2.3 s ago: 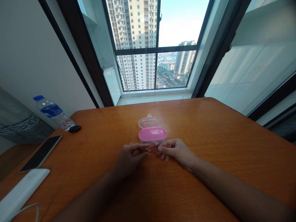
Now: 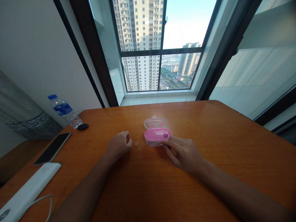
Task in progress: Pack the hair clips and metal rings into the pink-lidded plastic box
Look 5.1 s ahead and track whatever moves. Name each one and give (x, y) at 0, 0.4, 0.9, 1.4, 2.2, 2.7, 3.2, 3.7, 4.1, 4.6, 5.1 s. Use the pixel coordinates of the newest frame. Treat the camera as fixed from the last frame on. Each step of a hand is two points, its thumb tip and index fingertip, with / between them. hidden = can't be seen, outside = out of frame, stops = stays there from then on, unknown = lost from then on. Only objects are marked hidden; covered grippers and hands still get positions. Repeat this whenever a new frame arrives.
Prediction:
silver ring: (139, 148) (139, 148) (139, 148) (139, 148) (139, 148) (139, 148) (139, 148) (151, 155) (154, 156) (159, 158) (158, 157)
left hand: (129, 140)/(129, 141) (136, 144)/(135, 144) (136, 143)/(134, 144) (135, 143)/(134, 144) (135, 139)/(134, 139) (137, 141)/(136, 142) (139, 147)/(139, 148) (149, 154)/(149, 156) (158, 162)/(158, 164) (158, 160)/(157, 162) (156, 158)/(155, 160)
right hand: (167, 147)/(161, 143) (162, 168)/(155, 170) (163, 168)/(157, 169) (163, 168)/(156, 169) (163, 168)/(157, 169) (163, 168)/(157, 169) (163, 168)/(157, 169) (161, 164)/(158, 161) (159, 165)/(160, 165) (159, 160)/(162, 161) (162, 159)/(162, 162)

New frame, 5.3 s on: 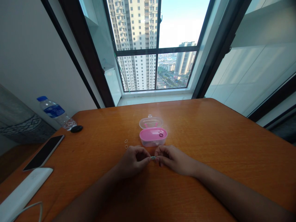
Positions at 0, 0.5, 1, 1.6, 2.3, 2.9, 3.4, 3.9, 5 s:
silver ring: (153, 158) (155, 152) (157, 152) (154, 156) hidden hidden hidden hidden hidden
thin metal ring: hidden (146, 148) (148, 150) (152, 156) hidden hidden hidden hidden hidden
thin gold ring: (126, 141) (126, 141) (126, 141) (126, 141) hidden hidden hidden hidden (153, 154)
thin gold ring: (126, 147) (126, 147) (126, 147) (126, 147) (126, 147) (126, 147) (126, 146) hidden (161, 148)
left hand: (151, 159)/(149, 161) (146, 150)/(143, 152) (149, 152)/(146, 155) (150, 158)/(149, 160) (129, 136)/(128, 141) (126, 137)/(124, 138) (125, 138)/(124, 139) (125, 139)/(124, 141) (151, 154)/(151, 156)
right hand: (157, 159)/(158, 162) (156, 152)/(159, 156) (156, 151)/(158, 156) (153, 155)/(154, 159) (159, 137)/(158, 137) (155, 129)/(156, 131) (128, 149)/(127, 146) (129, 150)/(125, 147) (161, 147)/(161, 148)

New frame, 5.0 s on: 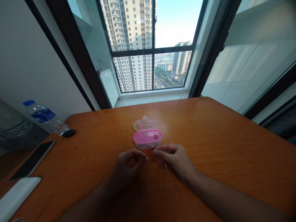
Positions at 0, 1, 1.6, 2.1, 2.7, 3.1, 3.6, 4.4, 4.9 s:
thin gold ring: (147, 158) (147, 160) (149, 167) (152, 150) hidden hidden hidden hidden hidden
thin gold ring: (155, 151) (150, 161) (150, 167) (154, 150) hidden hidden hidden hidden hidden
left hand: (144, 159)/(144, 160) (147, 164)/(144, 164) (150, 171)/(147, 171) (133, 149)/(133, 157) (126, 140)/(124, 148) (133, 146)/(132, 138) (140, 148)/(134, 132) (138, 149)/(132, 130) (137, 149)/(139, 135)
right hand: (154, 151)/(154, 152) (149, 163)/(150, 163) (149, 168)/(149, 171) (155, 150)/(153, 151) (147, 138)/(149, 140) (158, 134)/(162, 118) (157, 148)/(166, 118) (158, 150)/(155, 129) (157, 146)/(152, 135)

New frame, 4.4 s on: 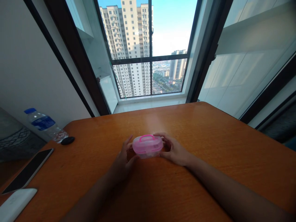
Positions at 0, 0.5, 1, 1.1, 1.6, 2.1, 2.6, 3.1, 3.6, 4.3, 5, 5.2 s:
clear plastic box with hinged lid: (148, 147) (147, 147) (148, 146) (148, 146) (148, 144) (147, 144) (147, 144) (147, 144) (175, 130) (191, 123) stops
pink oval tray: (148, 146) (147, 146) (147, 145) (148, 145) (147, 143) (147, 144) (146, 143) (147, 144) (175, 129) (192, 122) stops
left hand: (138, 155)/(131, 136) (137, 155)/(139, 141) (135, 154)/(139, 141) (136, 154)/(139, 141) (138, 155)/(140, 141) (138, 154)/(140, 140) (137, 155)/(140, 141) (137, 157)/(136, 137) (128, 155)/(130, 142) (128, 154)/(129, 142) (129, 153)/(130, 143) (132, 155)/(130, 143)
right hand: (157, 156)/(154, 134) (157, 152)/(151, 141) (151, 159)/(150, 140) (151, 156)/(151, 140) (151, 150)/(150, 139) (151, 150)/(151, 140) (151, 151)/(151, 140) (153, 152)/(151, 140) (177, 136)/(177, 128) (185, 140)/(214, 132) (160, 159)/(157, 143) (161, 159)/(158, 143)

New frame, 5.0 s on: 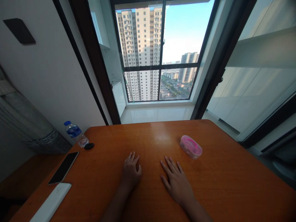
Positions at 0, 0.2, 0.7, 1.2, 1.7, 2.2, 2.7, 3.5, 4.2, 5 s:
clear plastic box with hinged lid: (191, 147) (191, 147) (191, 147) (188, 144) (166, 166) (149, 178) (148, 175) (148, 175) (150, 173) (150, 170)
pink oval tray: (191, 146) (191, 146) (191, 146) (188, 143) (166, 165) (149, 178) (148, 175) (148, 176) (150, 173) (151, 169)
left hand: (138, 166)/(138, 156) (140, 168)/(139, 156) (139, 170)/(138, 159) (138, 170)/(137, 160) (141, 177)/(143, 163) (149, 189)/(146, 170) (146, 187)/(142, 171) (146, 188)/(143, 169) (146, 184)/(138, 160) (144, 182)/(139, 162)
right hand: (163, 175)/(161, 161) (163, 175)/(162, 161) (163, 176)/(162, 162) (187, 145)/(192, 136) (166, 171)/(166, 156) (155, 187)/(150, 176) (154, 185)/(148, 174) (153, 185)/(145, 172) (156, 169)/(154, 154) (159, 178)/(158, 161)

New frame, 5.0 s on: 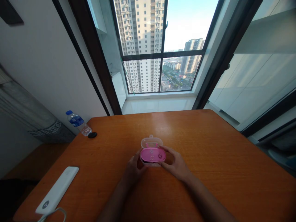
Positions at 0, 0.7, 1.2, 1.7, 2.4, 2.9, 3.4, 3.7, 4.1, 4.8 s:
clear plastic box with hinged lid: (153, 155) (153, 155) (154, 151) (162, 143) stops
pink oval tray: (153, 155) (146, 167) (140, 161) (141, 157) (140, 159) (140, 156) (119, 153) (109, 156) (111, 153) (122, 147)
dark metal ring: (160, 156) (153, 169) (147, 160) (148, 157) hidden hidden hidden hidden hidden hidden
left hand: (147, 165)/(142, 149) (147, 176)/(142, 157) (141, 166)/(135, 154) (142, 162)/(135, 151) (142, 166)/(133, 150) (140, 165)/(136, 150) (118, 156)/(116, 149) (109, 157)/(108, 154) (111, 155)/(108, 153) (122, 153)/(110, 146)
right hand: (161, 162)/(160, 147) (154, 176)/(152, 159) (164, 160)/(160, 155) (164, 159)/(162, 149) (145, 151)/(138, 156) (144, 155)/(137, 157) (140, 156)/(138, 163) (129, 162)/(124, 162) (124, 168)/(120, 169) (153, 179)/(147, 169)

